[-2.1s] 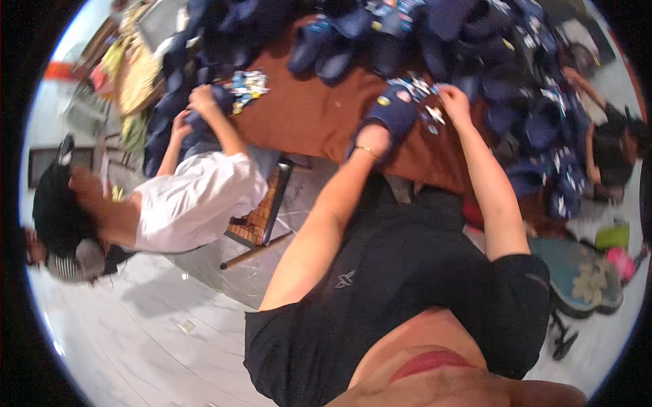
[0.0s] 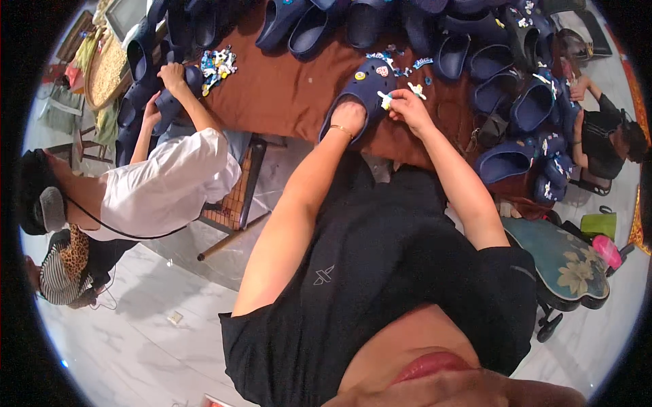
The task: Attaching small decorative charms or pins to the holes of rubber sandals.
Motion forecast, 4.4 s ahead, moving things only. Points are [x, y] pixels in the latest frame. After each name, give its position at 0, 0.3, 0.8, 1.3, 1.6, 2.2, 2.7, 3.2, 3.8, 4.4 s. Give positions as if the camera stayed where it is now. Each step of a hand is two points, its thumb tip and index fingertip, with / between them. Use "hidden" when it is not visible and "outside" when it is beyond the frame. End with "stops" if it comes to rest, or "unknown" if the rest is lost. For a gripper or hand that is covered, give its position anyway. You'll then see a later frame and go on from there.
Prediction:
small round blue charm: hidden hidden hidden hidden hidden [395, 86] [383, 84] [382, 81] [383, 80] hidden
right hand: [391, 102]/[391, 97] [383, 101]/[385, 98] [391, 104]/[399, 101] [390, 104]/[396, 105] [421, 93]/[422, 90] [396, 88]/[397, 85] [382, 86]/[395, 87] [391, 84]/[397, 90] [422, 81]/[425, 75] [377, 64]/[374, 60]

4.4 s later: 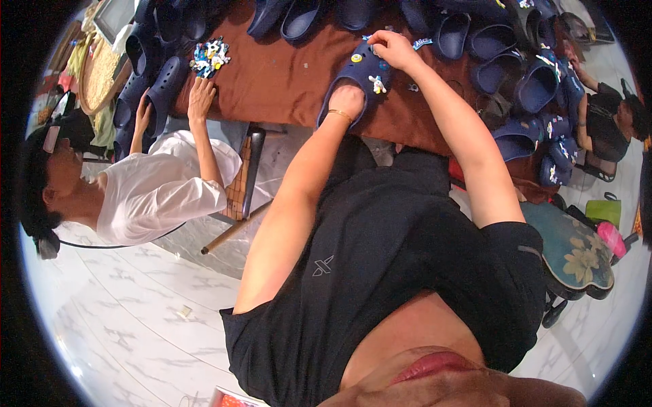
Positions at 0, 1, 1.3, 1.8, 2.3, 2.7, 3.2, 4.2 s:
small blue flower charm: [370, 44] [367, 52] [366, 54] hidden hidden hidden [364, 56] hidden
right hand: [375, 48]/[372, 44] [375, 57]/[370, 54] [373, 43]/[372, 39] [371, 54]/[369, 48] [375, 66]/[369, 54] [375, 66]/[364, 56] [421, 51]/[417, 48] [364, 64]/[357, 60]

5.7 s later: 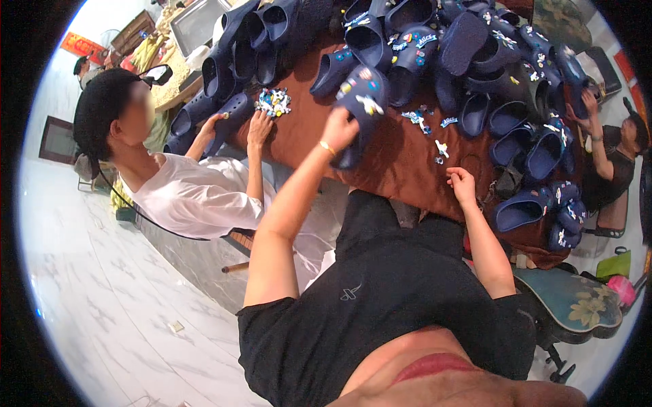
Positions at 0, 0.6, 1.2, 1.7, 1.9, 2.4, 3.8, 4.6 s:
navy clog with colorful charms: [360, 107] [408, 62] stops
navy clog with white charm: [464, 43] [464, 43] [464, 43] [466, 42] [466, 41] [460, 37] [471, 20] [468, 117]
left hand: [363, 118]/[364, 108] [494, 196]/[504, 190] [530, 281]/[535, 267] [523, 246]/[518, 234] [520, 265]/[517, 253] [516, 267]/[515, 255] [302, 61]/[301, 53] [295, 52]/[292, 45]
right hand: [454, 174]/[449, 170] [453, 139]/[449, 135] [447, 76]/[446, 85] [449, 62]/[445, 70] [451, 62]/[447, 70] [447, 61]/[449, 67] [482, 70]/[493, 62] [497, 115]/[499, 102]

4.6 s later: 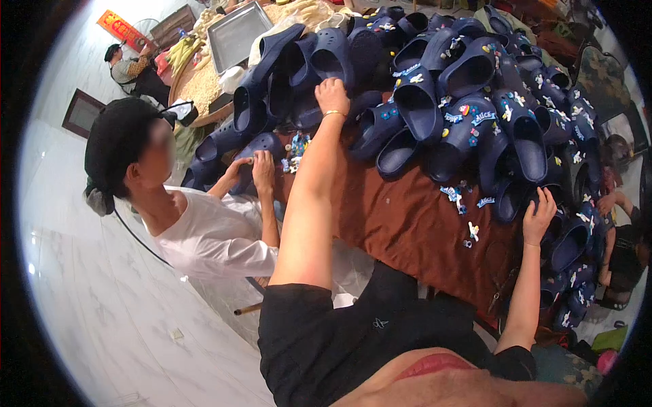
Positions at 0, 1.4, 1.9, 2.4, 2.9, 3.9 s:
navy perforated clog: [332, 57] [405, 234] [429, 239] stops
white and yellow rabbit charm: [473, 231] [453, 210] [444, 222] stops
left hand: [343, 92]/[340, 84] [377, 221]/[376, 221] [408, 238]/[404, 239] stops
right hand: [536, 203]/[541, 189] [455, 212]/[461, 205] [448, 224]/[451, 219] [446, 222]/[454, 213] [449, 226]/[453, 225] [444, 205]/[447, 200]

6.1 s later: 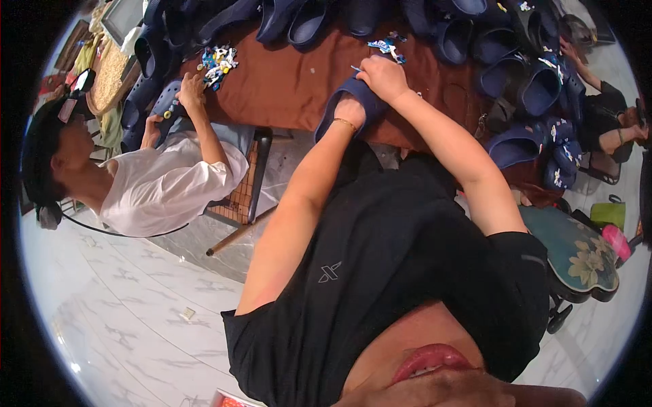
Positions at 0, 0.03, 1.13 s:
right hand: [361, 75]/[366, 70] [361, 77]/[365, 72] [409, 64]/[406, 57]

